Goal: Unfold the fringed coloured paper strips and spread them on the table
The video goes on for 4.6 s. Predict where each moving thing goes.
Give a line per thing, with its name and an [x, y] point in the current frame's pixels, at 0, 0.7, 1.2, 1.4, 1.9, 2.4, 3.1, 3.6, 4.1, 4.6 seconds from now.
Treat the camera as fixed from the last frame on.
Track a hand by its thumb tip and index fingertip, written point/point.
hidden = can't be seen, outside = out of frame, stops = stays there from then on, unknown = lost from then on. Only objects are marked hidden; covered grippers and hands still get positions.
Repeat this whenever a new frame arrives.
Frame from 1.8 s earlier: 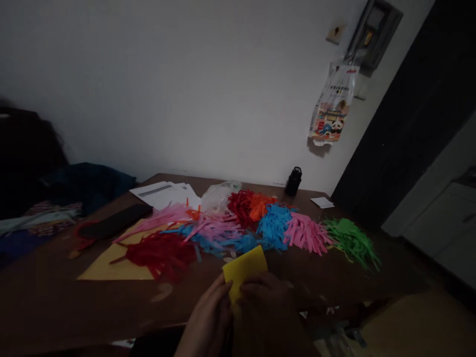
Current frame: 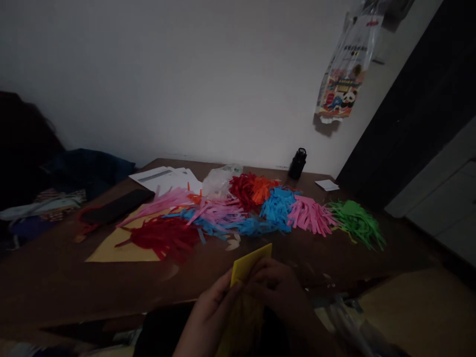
left hand: [246, 283]/[252, 264] [249, 284]/[254, 266] [248, 286]/[254, 267] [246, 285]/[252, 267] [243, 284]/[250, 269] [251, 294]/[256, 272] [232, 290]/[238, 278] [211, 292]/[227, 276] [236, 286]/[239, 260] [243, 288]/[245, 264]
right hand: [245, 289]/[243, 294] [246, 291]/[244, 296] [249, 288]/[245, 300] [249, 297]/[246, 298] [251, 297]/[248, 302] [247, 294]/[246, 294] [246, 297]/[243, 278] [250, 299]/[242, 304] [260, 280]/[251, 281] [253, 278]/[246, 277]

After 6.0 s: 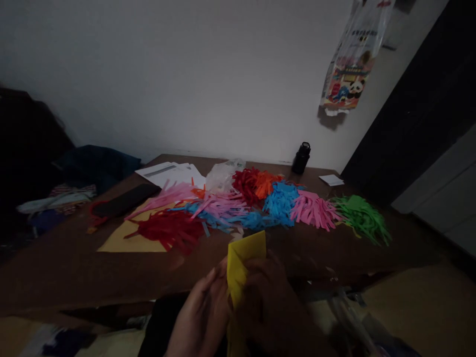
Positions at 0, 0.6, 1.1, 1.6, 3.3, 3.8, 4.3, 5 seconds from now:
folded yellow fringed paper stack: [242, 280] [245, 284] [250, 282] [253, 288] [329, 172] [326, 202] stops
yellow fringed paper sheet: hidden hidden hidden hidden hidden hidden [297, 239] [260, 244]
left hand: [225, 271]/[236, 262] [240, 292]/[242, 255] [245, 277]/[250, 256] [240, 286]/[253, 266] [332, 151]/[330, 150] unknown
right hand: [243, 305]/[242, 295] [255, 285]/[261, 291] [249, 287]/[255, 267] [271, 264]/[266, 266] unknown

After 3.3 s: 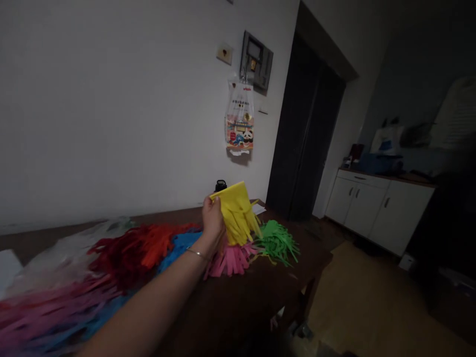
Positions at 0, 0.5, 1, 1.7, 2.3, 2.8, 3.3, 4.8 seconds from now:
folded yellow fringed paper stack: [237, 211] [244, 243] stops
yellow fringed paper sheet: hidden hidden [151, 346] outside outside outside outside outside

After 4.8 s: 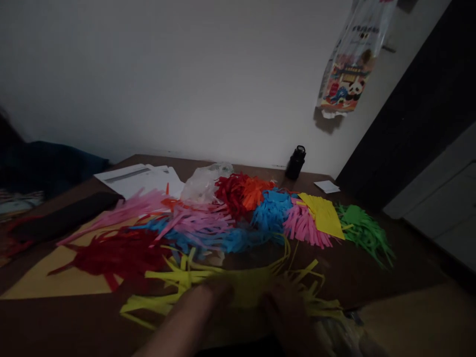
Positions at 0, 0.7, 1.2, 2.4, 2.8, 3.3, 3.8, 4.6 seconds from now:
yellow fringed paper sheet: [245, 293] [238, 293] [241, 289] [237, 289] [240, 290] [234, 290] [231, 286] [236, 289]
left hand: [226, 292]/[233, 301] [220, 278]/[226, 271] [221, 288]/[227, 291] [234, 286]/[232, 295] [215, 297]/[222, 302] [216, 291]/[226, 295] [221, 286]/[224, 295] [215, 291]/[220, 300]
right hand: [267, 294]/[262, 302] [251, 288]/[251, 298] [258, 286]/[257, 293] [243, 287]/[243, 291] [262, 279]/[261, 285] [243, 285]/[247, 292] [235, 287]/[238, 293] [254, 279]/[253, 282]

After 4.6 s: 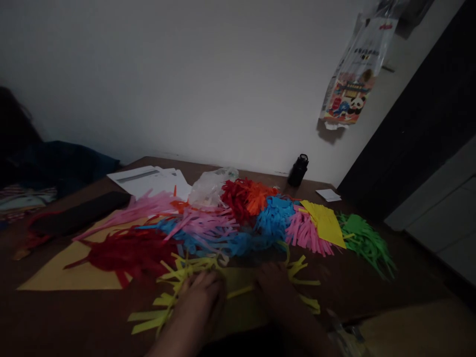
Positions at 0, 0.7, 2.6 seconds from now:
yellow fringed paper sheet: [239, 292] [240, 289] [271, 259]
left hand: [220, 293]/[224, 302] [213, 286]/[224, 282] unknown
right hand: [256, 282]/[256, 286] [259, 278]/[259, 279] [342, 232]/[340, 238]

